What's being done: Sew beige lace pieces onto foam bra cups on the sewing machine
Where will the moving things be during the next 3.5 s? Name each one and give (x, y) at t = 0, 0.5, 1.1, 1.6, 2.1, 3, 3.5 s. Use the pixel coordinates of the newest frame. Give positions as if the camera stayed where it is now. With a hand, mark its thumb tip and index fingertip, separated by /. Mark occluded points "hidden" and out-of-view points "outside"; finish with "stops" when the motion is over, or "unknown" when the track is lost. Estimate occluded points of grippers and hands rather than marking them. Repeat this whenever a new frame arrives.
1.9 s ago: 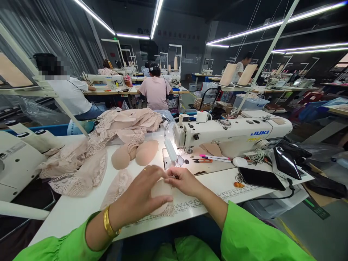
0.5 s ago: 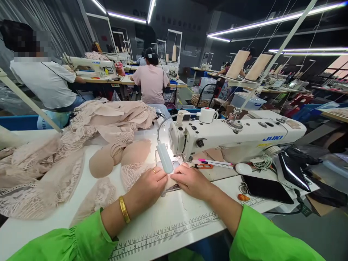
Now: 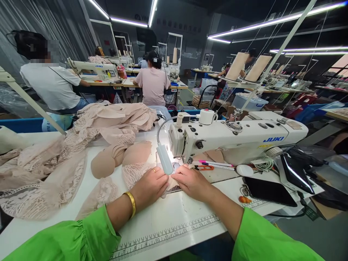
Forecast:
beige lace-covered foam bra cup: (147, 174) (152, 166) (153, 165) (151, 169) (156, 215) (174, 214) (170, 224)
left hand: (168, 180)/(169, 182) (168, 174)/(169, 176) (166, 171)/(168, 174) (162, 180)/(168, 181) (147, 204)/(148, 197) (156, 201)/(168, 193) (164, 213)/(167, 197)
right hand: (180, 178)/(174, 181) (182, 175)/(177, 178) (185, 177)/(178, 180) (173, 179)/(172, 174) (172, 231)/(169, 221) (182, 223)/(182, 213) (186, 213)/(188, 201)

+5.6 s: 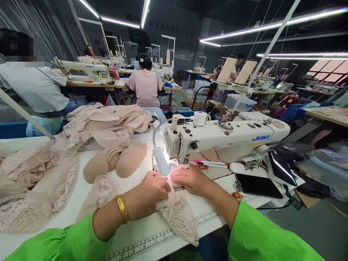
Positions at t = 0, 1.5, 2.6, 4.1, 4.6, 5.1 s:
beige lace-covered foam bra cup: (174, 204) (174, 190) (170, 184) (169, 183) (169, 178) (170, 175)
left hand: (159, 204)/(160, 211) (163, 189)/(160, 193) (158, 180)/(162, 183) (163, 175)/(160, 181) (159, 194)/(166, 180) unknown
right hand: (177, 178)/(176, 183) (181, 177)/(174, 182) (185, 169)/(179, 173) (169, 188)/(168, 177) unknown

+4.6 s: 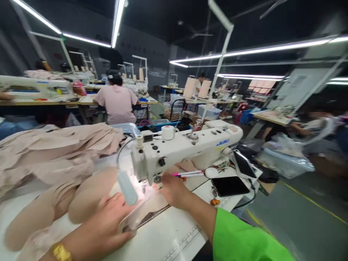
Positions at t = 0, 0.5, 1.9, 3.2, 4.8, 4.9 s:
beige lace-covered foam bra cup: (145, 205) (147, 201) (139, 212) (140, 210) (128, 194) (123, 191)

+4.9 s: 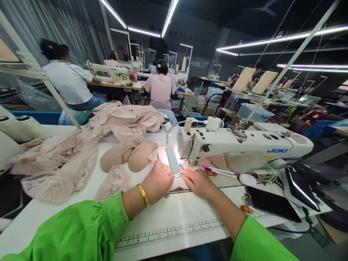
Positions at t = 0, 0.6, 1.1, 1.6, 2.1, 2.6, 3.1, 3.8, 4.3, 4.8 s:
beige lace piece: (114, 183) (106, 194) outside (143, 259) (144, 258) (141, 237) (143, 236) (149, 240) (153, 238) (150, 178)
beige foam bra cup: (110, 159) (110, 159) (110, 159) (110, 159) (110, 159) (114, 156) (117, 156) (145, 194) (147, 199) hidden
left hand: (170, 176)/(172, 178) (115, 203)/(118, 204) (135, 218)/(152, 210) (144, 212)/(131, 212) (148, 208)/(132, 216) (118, 168)/(114, 156) (113, 161)/(113, 156) (147, 193)/(140, 191) (156, 214)/(167, 184) unknown
right hand: (185, 177)/(179, 176) (178, 187)/(175, 190) (154, 209)/(160, 202) (164, 210)/(172, 205) (162, 208)/(166, 211) (158, 196)/(165, 188) (160, 194)/(163, 187) (172, 190)/(171, 182) (159, 206)/(152, 194) (169, 191)/(166, 193)

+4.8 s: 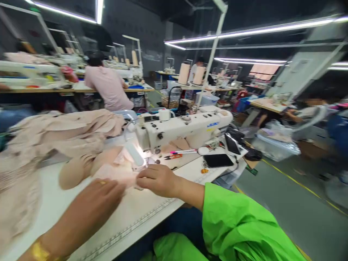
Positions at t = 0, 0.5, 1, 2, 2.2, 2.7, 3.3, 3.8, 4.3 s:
beige lace piece: (113, 179) (116, 187) (116, 184) (116, 183) (116, 182) (120, 175) (120, 173) (116, 196) (130, 205)
right hand: (139, 184)/(137, 187) (152, 173)/(145, 181) (154, 178)/(148, 185) (156, 174)/(150, 180) (156, 173)/(150, 178) (155, 169)/(149, 172) (156, 168)/(151, 173) (139, 180)/(139, 172) (146, 210)/(150, 184)

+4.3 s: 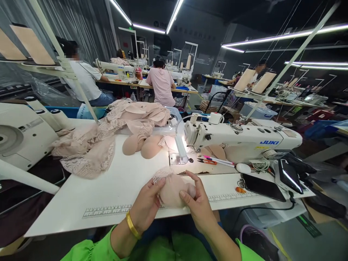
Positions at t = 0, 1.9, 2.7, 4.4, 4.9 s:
beige lace piece: (169, 183) (179, 187) (179, 183) (182, 173) (184, 172)
beige foam bra cup: (174, 191) (179, 171) (179, 169) hidden hidden
left hand: (166, 176)/(167, 173) (165, 176)/(171, 182) (169, 174)/(171, 178) unknown

